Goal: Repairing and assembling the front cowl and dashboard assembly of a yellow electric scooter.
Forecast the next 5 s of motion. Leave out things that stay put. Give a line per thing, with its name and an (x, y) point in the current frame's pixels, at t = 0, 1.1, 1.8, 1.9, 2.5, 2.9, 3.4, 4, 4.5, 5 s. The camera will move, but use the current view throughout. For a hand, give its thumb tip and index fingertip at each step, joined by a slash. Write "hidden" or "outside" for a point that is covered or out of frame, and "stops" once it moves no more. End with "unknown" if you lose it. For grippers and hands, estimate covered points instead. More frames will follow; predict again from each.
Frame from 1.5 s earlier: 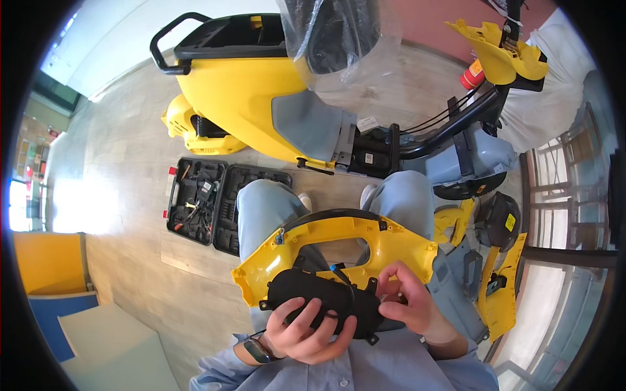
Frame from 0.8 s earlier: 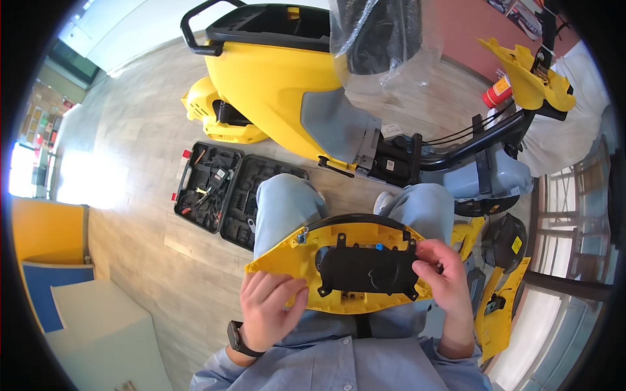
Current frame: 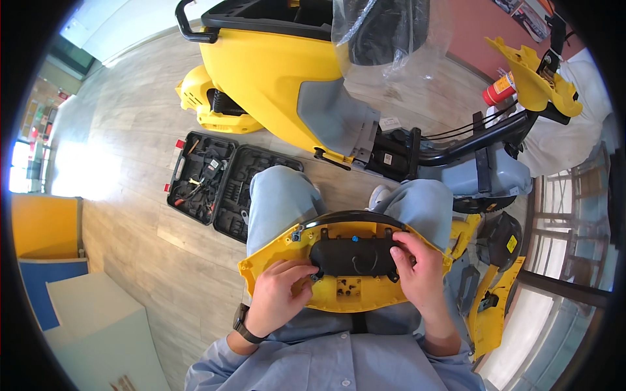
black dashboard unit: (355, 257) (349, 269) (375, 258) (359, 257) (343, 278) (350, 261) (348, 256) stops
left hand: (305, 284)/(313, 269) (319, 309)/(285, 259) (352, 337)/(334, 270) (323, 306)/(314, 255) (318, 270)/(310, 252) (321, 279)/(309, 251) (320, 285)/(317, 262) (329, 294)/(328, 272) (320, 294)/(321, 276) (314, 288)/(317, 275)
right hand: (393, 249)/(394, 236) (392, 287)/(409, 276) (363, 316)/(388, 300) (363, 329)/(379, 312) (385, 291)/(391, 270) (390, 267)/(392, 250) (384, 273)/(380, 256) (381, 274)/(385, 261) (377, 288)/(376, 274) (370, 285)/(370, 280)

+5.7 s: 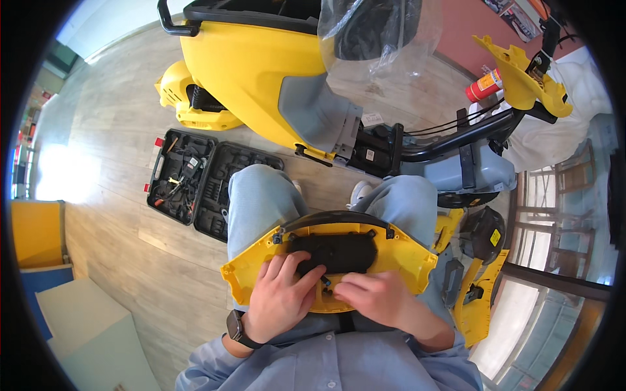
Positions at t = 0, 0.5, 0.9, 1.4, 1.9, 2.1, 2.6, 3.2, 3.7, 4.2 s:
left hand: (310, 290)/(323, 267) (340, 313)/(348, 288) (342, 304)/(354, 287) (339, 301)/(339, 298) (339, 301)/(364, 288) (340, 301)/(365, 286) stops
right hand: (345, 294)/(346, 292) (371, 283)/(372, 275) (363, 286)/(365, 279) (360, 287)/(368, 282) (408, 279)/(404, 276) (382, 294)/(386, 286) (373, 295)/(375, 288) (375, 298)/(376, 293) (375, 305)/(370, 298) (374, 305)/(370, 296)

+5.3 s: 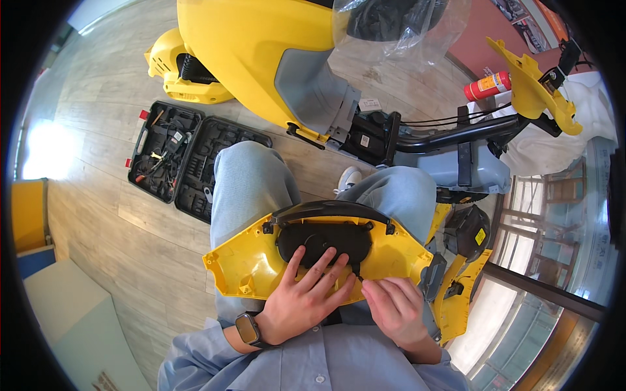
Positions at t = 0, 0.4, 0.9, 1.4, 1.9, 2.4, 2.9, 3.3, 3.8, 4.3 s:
right hand: (363, 291)/(367, 284) (362, 284)/(372, 282) (366, 292)/(368, 282) (355, 286)/(377, 290) (363, 284)/(372, 286) (354, 285)/(372, 288) (358, 280)/(374, 285) (360, 278)/(375, 284) (356, 283)/(372, 290) (360, 284)/(370, 286)

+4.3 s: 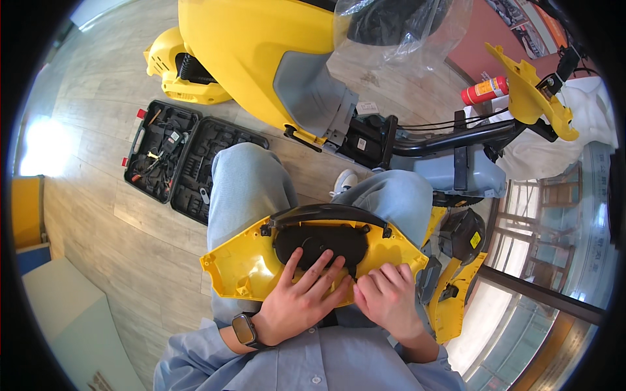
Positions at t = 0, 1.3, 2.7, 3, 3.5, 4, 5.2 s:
small metal screwdriver bit: (356, 282) (371, 280) (369, 281) (367, 281) (370, 285) (359, 304) (299, 285)
left hand: (330, 296)/(347, 281) (308, 291)/(309, 288) (285, 287)/(288, 282) (283, 287)/(289, 286) (284, 286)/(284, 285) (283, 285)/(283, 282) (289, 284)/(285, 275)
right hand: (356, 286)/(366, 288) (369, 279)/(373, 284) (367, 282)/(374, 286) (365, 281)/(372, 286) (367, 286)/(375, 290) (354, 304)/(365, 306) (296, 289)/(313, 298)

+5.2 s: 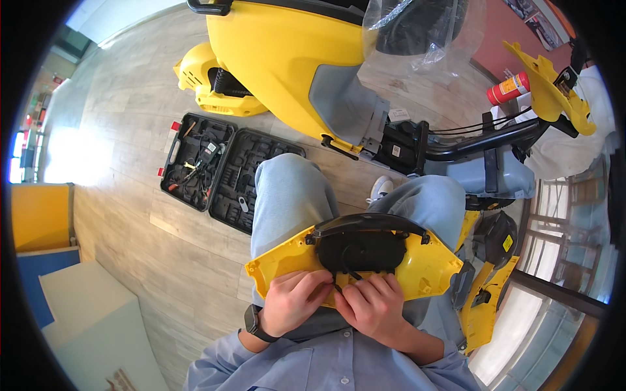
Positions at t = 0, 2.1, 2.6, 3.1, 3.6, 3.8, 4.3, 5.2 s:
left hand: (329, 288)/(326, 279) (333, 299)/(336, 287) (330, 289)/(321, 283) (335, 297)/(335, 284) (334, 292)/(335, 279) (333, 297)/(336, 283) (336, 298)/(337, 287) (335, 296)/(320, 300)
right hand: (336, 292)/(352, 300) (338, 305)/(340, 300) (333, 299)/(344, 297) (333, 299)/(340, 293) (335, 298)/(346, 297) (334, 298)/(342, 292) (337, 298)/(340, 295) (334, 298)/(335, 293)

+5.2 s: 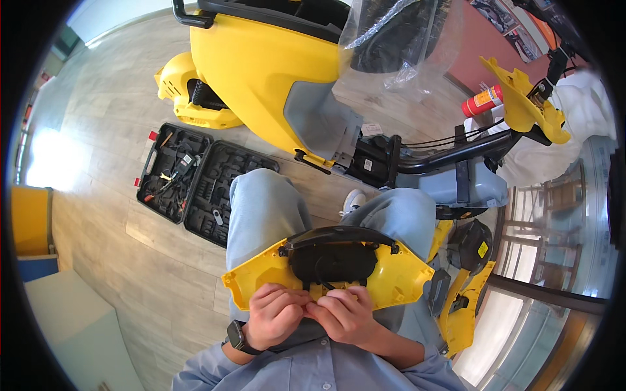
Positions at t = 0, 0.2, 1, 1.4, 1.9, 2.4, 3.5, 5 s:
left hand: (310, 307)/(295, 311) (310, 309)/(293, 314) (307, 303)/(292, 313) (308, 307)/(294, 309) (308, 307)/(294, 313) (306, 310)/(298, 307) (305, 304)/(297, 296) (303, 294)/(302, 288)
right hand: (310, 309)/(311, 304) (308, 309)/(310, 304) (310, 309)/(308, 303) (315, 312)/(308, 305) (311, 310)/(310, 307) (313, 312)/(307, 305) (324, 315)/(326, 311) (326, 299)/(330, 299)

